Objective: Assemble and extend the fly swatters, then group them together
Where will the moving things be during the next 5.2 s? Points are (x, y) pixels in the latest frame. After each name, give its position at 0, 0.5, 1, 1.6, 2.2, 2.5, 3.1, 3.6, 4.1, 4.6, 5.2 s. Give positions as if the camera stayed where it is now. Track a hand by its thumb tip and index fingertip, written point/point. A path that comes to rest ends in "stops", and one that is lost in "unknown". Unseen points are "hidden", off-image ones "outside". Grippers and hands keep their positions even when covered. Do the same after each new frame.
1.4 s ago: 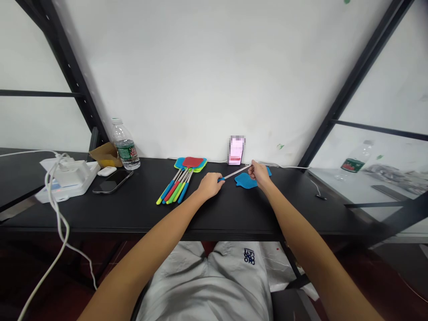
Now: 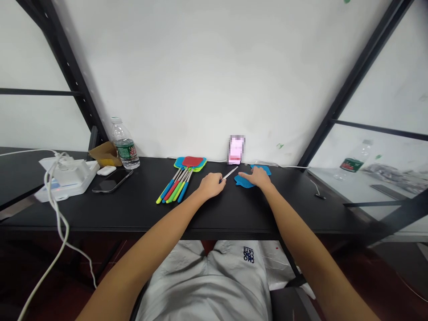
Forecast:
telescopic metal swatter handle with blue grip: (227, 176) (227, 176) (226, 175) (227, 174) (227, 176) (228, 177) (227, 176) (225, 170) (230, 172) (234, 170) (238, 170)
blue fly swatter head: (243, 181) (242, 181) (246, 175) (251, 166) (251, 168) (252, 168) (249, 169) (248, 154) (256, 158) (271, 157) (280, 156)
right hand: (240, 172)/(251, 171) (237, 181)/(250, 175) unknown

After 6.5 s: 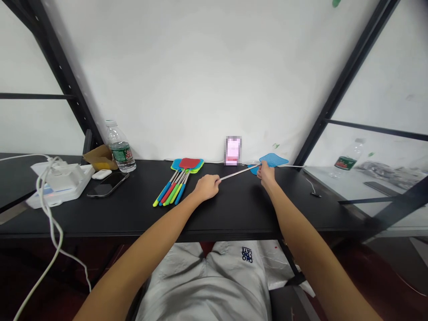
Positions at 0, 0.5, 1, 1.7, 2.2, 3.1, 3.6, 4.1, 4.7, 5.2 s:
telescopic metal swatter handle with blue grip: (235, 173) (230, 172) (226, 170) (261, 173) (282, 188) (276, 192) stops
blue fly swatter head: (274, 160) (260, 157) (249, 150) (272, 143) (266, 167) stops
red fly swatter head: (189, 163) (189, 163) (189, 163) (189, 163) (189, 163) (189, 163) (191, 163) (205, 143) (233, 163) (230, 172)
telescopic metal swatter handle with red grip: (170, 190) (170, 190) (170, 190) (170, 190) (170, 190) hidden hidden (188, 184) (208, 198) (205, 204)
left hand: (219, 181)/(219, 185) (221, 179)/(221, 183) (223, 176)/(224, 181) (221, 173)/(220, 176) (219, 175)/(220, 178) (188, 173)/(181, 169) (185, 176)/(182, 173) (200, 161)/(199, 168) (225, 178)/(224, 184) (225, 182)/(221, 189)
right hand: (261, 161)/(265, 167) (246, 159)/(249, 169) unknown

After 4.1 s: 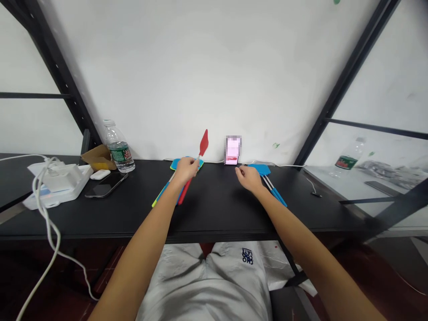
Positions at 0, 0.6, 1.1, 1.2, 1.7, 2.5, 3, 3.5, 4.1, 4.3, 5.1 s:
red fly swatter head: (204, 143) (233, 164) (230, 172) (231, 172) (233, 169) (243, 175) (239, 173) stops
telescopic metal swatter handle with red grip: (187, 185) (207, 199) (204, 205) stops
left hand: (199, 161)/(199, 168) (225, 179)/(224, 184) (225, 182)/(221, 189) (224, 182)/(221, 189) (228, 180)/(223, 188) (232, 187)/(228, 193) (229, 184)/(226, 190) stops
right hand: (236, 169)/(240, 177) (236, 163)/(238, 171) (230, 171)/(232, 178) (231, 169)/(234, 176) (241, 165)/(242, 169) (243, 170)/(244, 170) (246, 162)/(242, 168) (243, 172)/(244, 167) (247, 161)/(243, 168) (247, 167)/(244, 166) (244, 171)/(243, 169)

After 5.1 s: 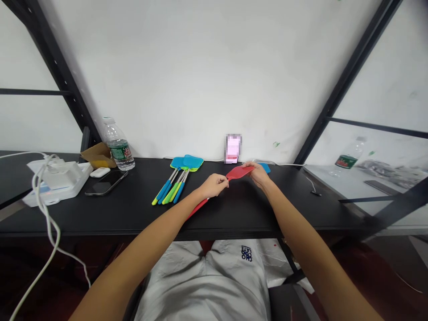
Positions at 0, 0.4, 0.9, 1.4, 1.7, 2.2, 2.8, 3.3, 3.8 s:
red fly swatter head: (239, 171) (237, 170) (237, 171) (240, 172) (243, 170) (244, 177) stops
telescopic metal swatter handle with red grip: (205, 201) (204, 201) (204, 201) (205, 202) (205, 202) (205, 201) (204, 201) (203, 201) (228, 179)
right hand: (244, 169)/(243, 167) (247, 161)/(243, 164) (244, 170)/(242, 165) (244, 169)/(245, 167) (248, 167)/(248, 166) (250, 172)/(249, 172) (236, 167)/(239, 176) (223, 175)/(229, 183) (237, 164)/(242, 172)

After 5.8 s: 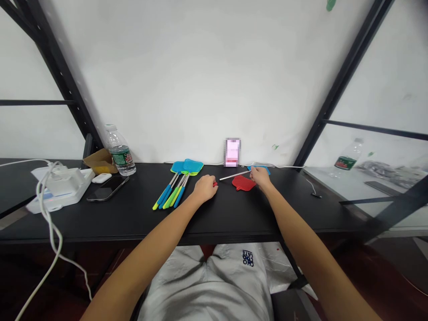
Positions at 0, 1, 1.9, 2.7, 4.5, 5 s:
red fly swatter head: (243, 183) (243, 183) (243, 183) (243, 183) (243, 187) (251, 169)
right hand: (250, 166)/(251, 174) (250, 165)/(250, 174) (249, 163)/(249, 173) (248, 163)/(250, 172) (237, 185)/(247, 182) (255, 162)/(257, 171)

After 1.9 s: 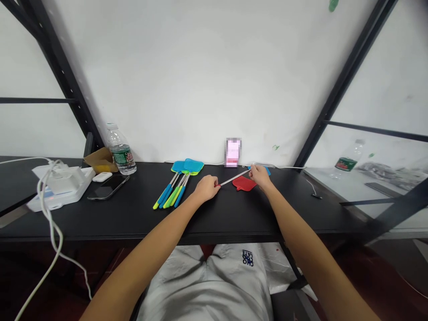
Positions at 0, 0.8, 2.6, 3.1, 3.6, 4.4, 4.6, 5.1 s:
red fly swatter head: (244, 183) (244, 183) (243, 187) (251, 169) (251, 170) (252, 172) (252, 172) (249, 173)
right hand: (250, 163)/(250, 173) (249, 163)/(250, 173) (237, 185)/(247, 182) (255, 162)/(257, 171) (256, 162)/(257, 172) (253, 164)/(256, 173) (251, 166)/(254, 174) (247, 168)/(252, 175)

